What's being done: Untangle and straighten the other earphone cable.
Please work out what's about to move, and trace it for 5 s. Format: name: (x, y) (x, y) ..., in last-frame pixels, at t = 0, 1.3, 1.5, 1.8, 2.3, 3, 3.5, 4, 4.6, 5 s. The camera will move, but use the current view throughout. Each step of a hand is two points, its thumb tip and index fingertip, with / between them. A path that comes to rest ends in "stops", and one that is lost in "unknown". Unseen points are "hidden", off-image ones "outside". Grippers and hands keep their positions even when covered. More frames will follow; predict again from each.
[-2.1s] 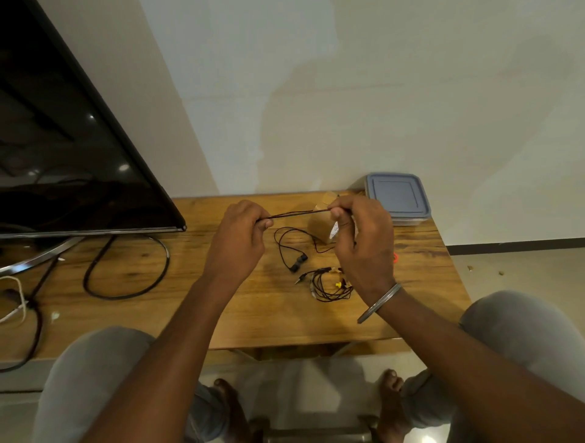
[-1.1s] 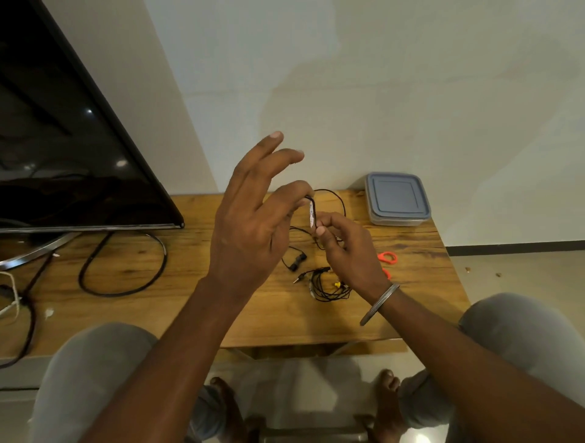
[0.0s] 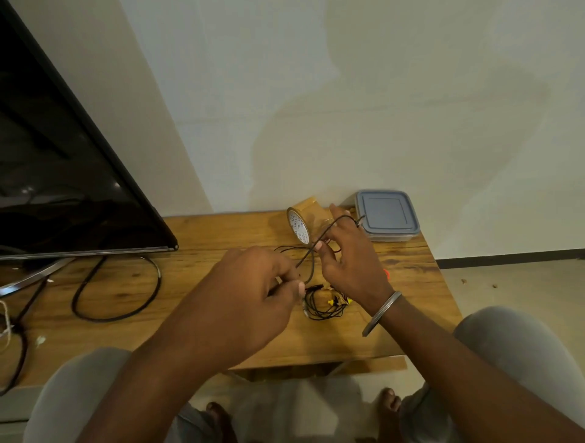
black earphones: (311, 256) (285, 259) (287, 251) (286, 249) (288, 247) (286, 260) (286, 235) (293, 251) (289, 239) (289, 247)
left hand: (306, 280)/(298, 302) (287, 245)/(294, 247) (279, 242)/(282, 249) (266, 234)/(270, 243) (282, 243)/(284, 249) (291, 250)/(295, 256) (268, 240)/(272, 244) (284, 248)/(289, 249) (276, 247)/(283, 249) (275, 243)/(282, 250)
right hand: (317, 247)/(311, 244) (287, 256)/(282, 236) (313, 234)/(304, 235) (328, 233)/(327, 215) (312, 238)/(306, 233) (292, 257)/(284, 247) (323, 231)/(313, 228) (291, 259)/(306, 207) (323, 232)/(315, 222) (317, 241)/(324, 209)

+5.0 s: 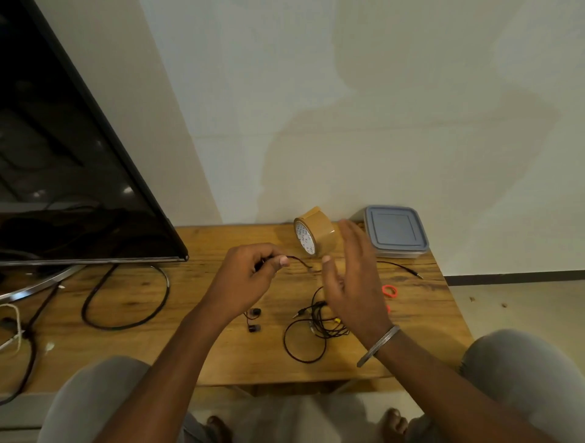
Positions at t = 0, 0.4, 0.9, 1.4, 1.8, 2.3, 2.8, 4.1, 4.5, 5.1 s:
black earphones: (300, 261) (306, 254) (314, 246) (316, 250) (293, 272) (314, 278) (339, 258) (305, 275) (312, 278) (338, 248)
left hand: (286, 257)/(292, 264) (285, 260)/(291, 266) (270, 254)/(277, 264) (295, 256)/(303, 259) (279, 251)/(286, 257) (290, 248)/(303, 266) (299, 277)/(304, 296) (298, 271)/(313, 256) (295, 259)/(301, 273) (279, 264)/(292, 271)
right hand: (327, 256)/(334, 225) (329, 249)/(324, 253) (366, 236)/(357, 235) (289, 279)/(282, 269) (293, 273)/(283, 291) (309, 256)/(301, 271) (348, 237)/(348, 245) (306, 268)/(302, 286) (315, 254)/(312, 265) (358, 221)/(359, 227)

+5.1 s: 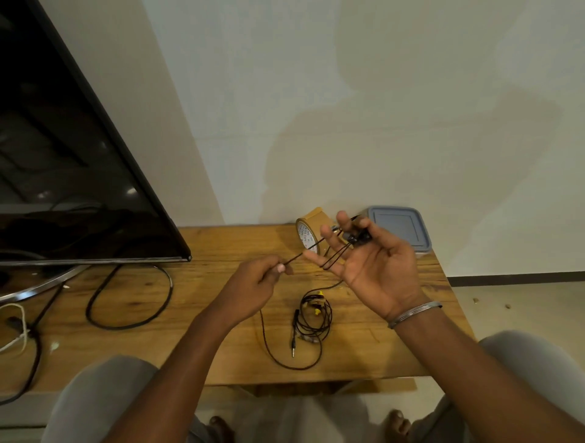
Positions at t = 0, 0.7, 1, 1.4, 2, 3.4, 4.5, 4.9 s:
black earphones: (340, 248) (333, 261) (302, 271) (306, 272) (347, 246) (354, 241) (340, 253) (333, 259)
left hand: (281, 264)/(294, 272) (308, 275)/(307, 282) (293, 246)/(292, 262) (277, 239)/(282, 256) (302, 275)/(305, 295) (303, 278)/(313, 282) (297, 281)/(305, 294) (312, 291)/(315, 294)
right hand: (360, 221)/(361, 227) (338, 235)/(324, 240) (305, 275)/(295, 285) (315, 254)/(313, 268) (366, 223)/(364, 227) (378, 217)/(377, 220) (361, 229)/(362, 233) (340, 237)/(324, 245)

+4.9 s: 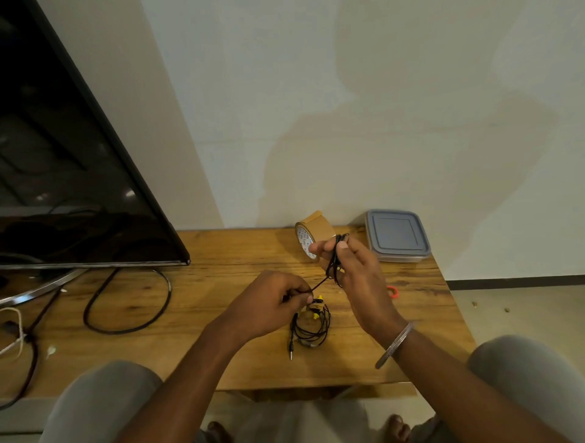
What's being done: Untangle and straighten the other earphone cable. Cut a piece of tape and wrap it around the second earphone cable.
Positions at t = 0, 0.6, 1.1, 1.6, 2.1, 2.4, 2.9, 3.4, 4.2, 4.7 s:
black earphones: (333, 263) (306, 279) (308, 286) (303, 297) (306, 294) (305, 296) (281, 310) (260, 318) stops
left hand: (311, 295)/(315, 299) (310, 279)/(304, 250) (307, 266)/(303, 262) (303, 267)/(312, 272) (303, 261)/(312, 257) (305, 275)/(315, 267) (270, 291)/(275, 299) (249, 299)/(251, 299) (246, 298)/(245, 286) (277, 273)/(283, 272)
right hand: (339, 241)/(323, 249) (311, 268)/(311, 289) (312, 267)/(305, 293) (303, 273)/(298, 290) (308, 263)/(307, 275) (309, 269)/(308, 282) (297, 293)/(303, 281) (321, 287)/(319, 289) (333, 279)/(326, 276) (312, 254)/(328, 241)

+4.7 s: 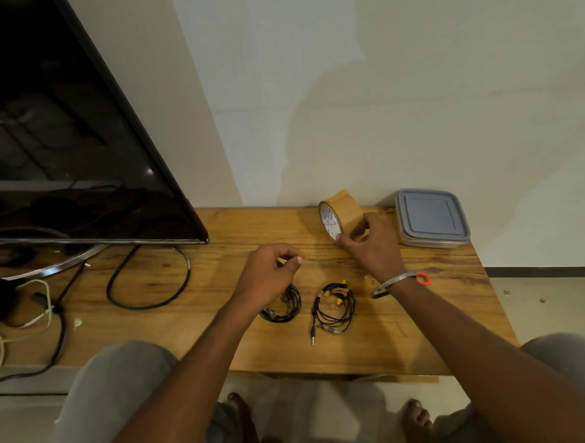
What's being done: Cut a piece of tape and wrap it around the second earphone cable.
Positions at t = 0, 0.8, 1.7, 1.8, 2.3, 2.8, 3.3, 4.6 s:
brown tape roll: (341, 216) (332, 246) (328, 249) (329, 252) (345, 258) (348, 251) (359, 261) (377, 264)
left hand: (300, 255)/(306, 254) (310, 235)/(307, 229) (286, 236)/(292, 237) (290, 239)/(295, 242) (306, 245)/(312, 250) (296, 235)/(299, 237) (303, 247)/(298, 238) (320, 242)/(315, 246)
right hand: (337, 236)/(355, 222) (342, 270)/(341, 237) (338, 273)/(333, 237) (343, 275)/(336, 239) (367, 282)/(353, 250) (357, 276)/(345, 227) (365, 252)/(344, 218) (364, 240)/(352, 248)

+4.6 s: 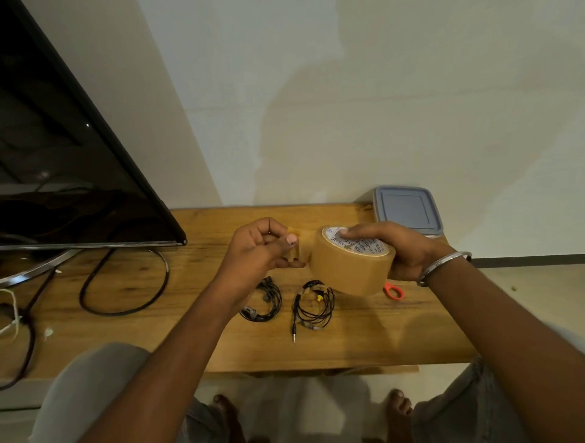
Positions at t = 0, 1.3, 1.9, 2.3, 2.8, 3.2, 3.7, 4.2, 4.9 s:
brown tape roll: (352, 259) (337, 247) (300, 229) (299, 230) (295, 220) (291, 218) (323, 252) (329, 255) (329, 242)
orange-handled scissors: (391, 290) (391, 290) (372, 281) (360, 276) (324, 267) (302, 276) (289, 278) (287, 273) (291, 267)
left hand: (296, 240)/(291, 244) (296, 250)/(298, 253) (274, 238)/(273, 239) (267, 237)/(265, 238) (272, 233)/(272, 235) (268, 233)/(267, 237) (280, 238)/(279, 241) (285, 243)/(282, 243) (284, 244)/(283, 243)
right hand: (340, 237)/(329, 245) (352, 241)/(351, 231) (392, 286)/(385, 267) (370, 283)/(371, 269) (340, 285)/(327, 265) (309, 299)/(297, 287) (290, 287)/(280, 293) (290, 276)/(273, 284) (287, 278)/(274, 280)

